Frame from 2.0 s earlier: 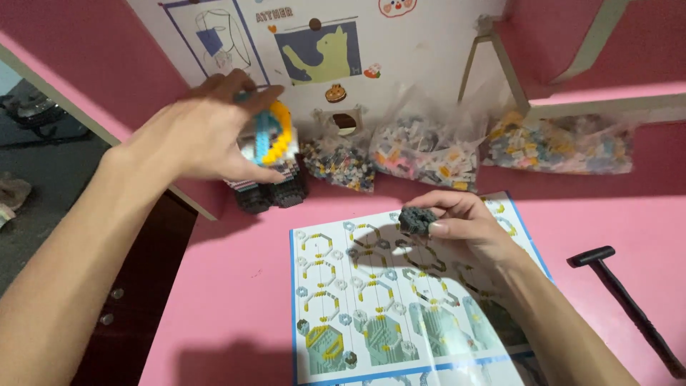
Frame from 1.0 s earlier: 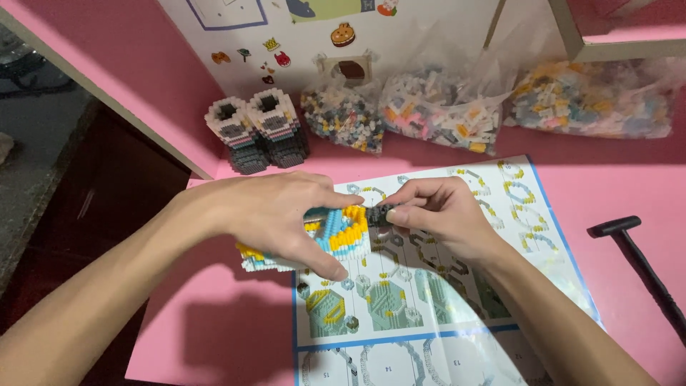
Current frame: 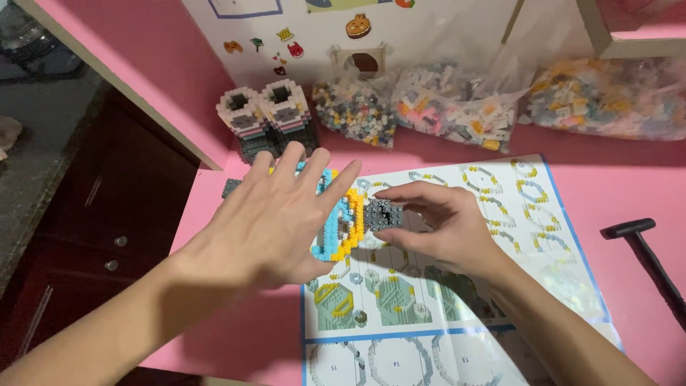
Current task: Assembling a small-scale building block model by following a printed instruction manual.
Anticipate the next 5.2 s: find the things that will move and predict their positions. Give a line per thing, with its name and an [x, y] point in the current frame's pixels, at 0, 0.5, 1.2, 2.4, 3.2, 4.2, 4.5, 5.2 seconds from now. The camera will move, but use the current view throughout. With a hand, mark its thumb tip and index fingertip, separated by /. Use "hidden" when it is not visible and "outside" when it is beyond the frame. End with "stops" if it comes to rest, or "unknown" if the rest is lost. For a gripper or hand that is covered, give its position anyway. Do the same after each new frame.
yellow, blue and white block body section: [319, 218] [321, 217] [338, 198] [322, 208] [324, 208] [323, 203] [324, 202] [326, 209]
small dark gray block assembly: [383, 214] [381, 217] [400, 195] [403, 192] [383, 220] [381, 212] stops
left hand: [330, 265]/[354, 164] [330, 261]/[352, 163] [364, 239]/[361, 152] [356, 247]/[343, 168] [346, 250]/[345, 167] [346, 244]/[347, 164] [349, 243]/[344, 163] [360, 244]/[342, 165]
right hand: [382, 238]/[381, 197] [379, 236]/[379, 198] [395, 218]/[397, 181] [405, 213]/[397, 178] [387, 219]/[372, 207] [382, 212]/[378, 201] stops

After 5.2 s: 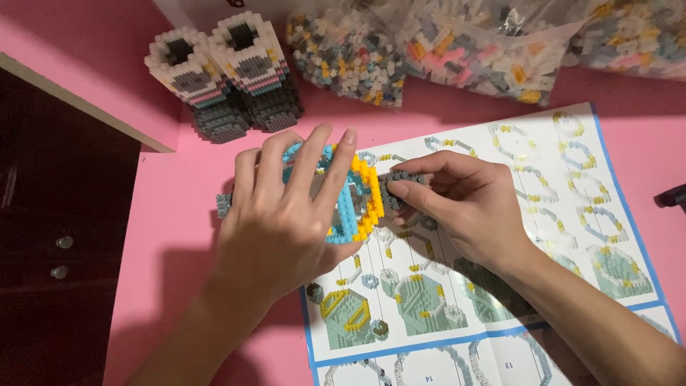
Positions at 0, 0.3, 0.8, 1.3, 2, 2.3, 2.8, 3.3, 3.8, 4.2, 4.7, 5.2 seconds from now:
yellow, blue and white block body section: [329, 195] [330, 194] [331, 196] [332, 196] [332, 192] [333, 195] [333, 195] [325, 192] [318, 189] [226, 4] outside [201, 9]
small dark gray block assembly: [403, 188] [405, 187] [409, 189] [406, 188] [405, 187] [404, 187] [404, 190] [409, 170] [418, 162] [413, 169] [409, 173] [406, 182]
left hand: [374, 233]/[349, 133] [379, 242]/[345, 133] [375, 241]/[347, 132] [368, 241]/[348, 135] [373, 241]/[348, 135] [370, 228]/[349, 136] [391, 226]/[351, 135] [375, 239]/[340, 136] [351, 240]/[343, 133] [286, 74]/outside [284, 53]/outside outside
right hand: [397, 190]/[397, 173] [407, 187]/[402, 170] [411, 189]/[400, 172] [403, 192]/[401, 172] [400, 192]/[400, 172] [398, 193]/[400, 173] [397, 192]/[399, 173] [412, 164]/[412, 142] [415, 160]/[404, 151] [411, 163]/[398, 162] [397, 169]/[390, 159] [395, 177]/[383, 172]

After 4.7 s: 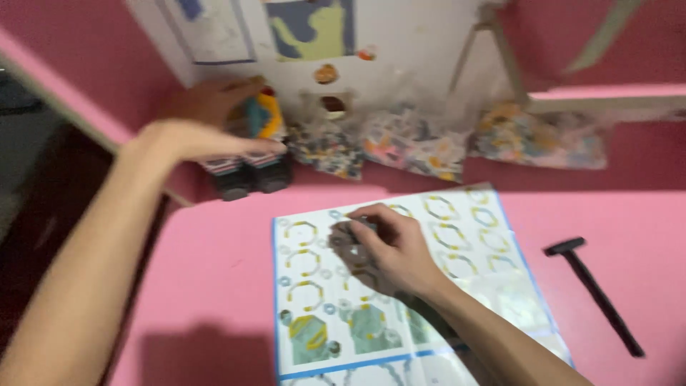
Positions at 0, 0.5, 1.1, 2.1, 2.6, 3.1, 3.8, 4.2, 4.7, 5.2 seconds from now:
yellow, blue and white block body section: [249, 118] [231, 123] [231, 123] [231, 123] [231, 123] [231, 123] [225, 124] stops
small dark gray block assembly: [359, 228] [354, 233] hidden [317, 196] [300, 174] stops
small dark gray rounded block assembly: [231, 244] [231, 244] [231, 244] [214, 209] [234, 208] [251, 214] stops
left hand: [279, 150]/[262, 89] [202, 75]/[226, 67] [194, 83]/[204, 83] [227, 223]/[212, 205] [242, 223]/[221, 184] [173, 181]/[172, 175] [128, 134]/[174, 140] [162, 231]/[155, 203] [345, 217]/[319, 236] [325, 205]/[316, 236]
right hand: [352, 225]/[348, 218] [348, 230]/[342, 227] [292, 339]/[296, 337] [317, 207]/[316, 184] [308, 178]/[311, 164] [305, 128]/[309, 122] [248, 115]/[266, 127] [317, 163]/[328, 163] [361, 302]/[344, 322] [345, 338]/[333, 335]

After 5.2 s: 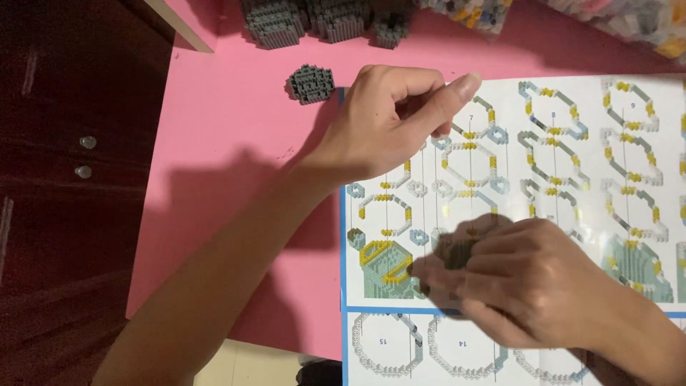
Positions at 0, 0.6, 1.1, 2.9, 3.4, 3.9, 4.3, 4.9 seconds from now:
left hand: [472, 87]/[429, 141] [440, 39]/[438, 130] [421, 32]/[442, 121] [416, 62]/[435, 118] [411, 69]/[435, 113] [434, 80]/[462, 71] [492, 136]/[435, 156] [481, 34]/[467, 96]
right hand: [454, 298]/[426, 282] [464, 256]/[427, 238] [419, 266]/[482, 261] unknown

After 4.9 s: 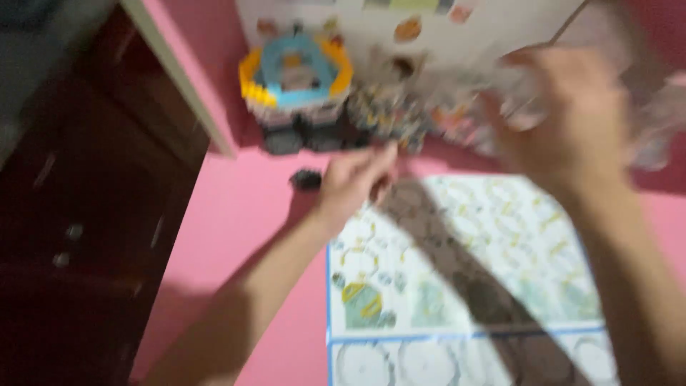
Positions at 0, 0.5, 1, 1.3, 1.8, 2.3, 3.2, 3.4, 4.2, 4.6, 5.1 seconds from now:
left hand: [393, 153]/[392, 183] [365, 248]/[356, 231] [380, 226]/[345, 214] [378, 219]/[346, 212] [383, 222]/[348, 211] [384, 222]/[348, 211] [385, 222]/[350, 211] [385, 222]/[349, 211] [384, 223]/[350, 212] [373, 194]/[339, 208] [370, 193]/[342, 206]
right hand: [485, 93]/[505, 55] [473, 184]/[479, 179] [384, 383]/[362, 375] [441, 336]/[382, 321] outside/[416, 373] outside/[403, 352] outside/[412, 365] outside/[419, 379] outside/[408, 379] [453, 345]/[394, 326] [485, 372]/[404, 324]

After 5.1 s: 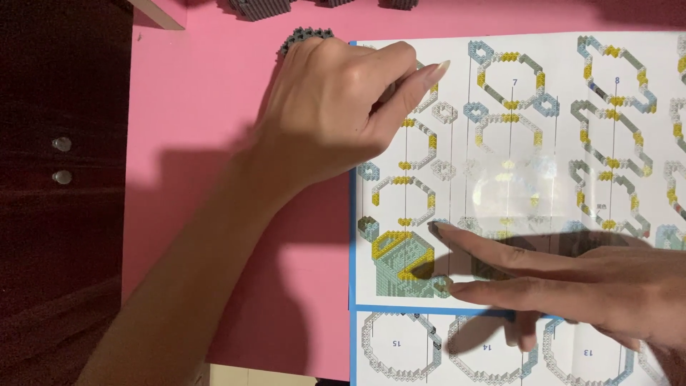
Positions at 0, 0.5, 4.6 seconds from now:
right hand: [570, 363]/[455, 284] outside/[459, 357] unknown

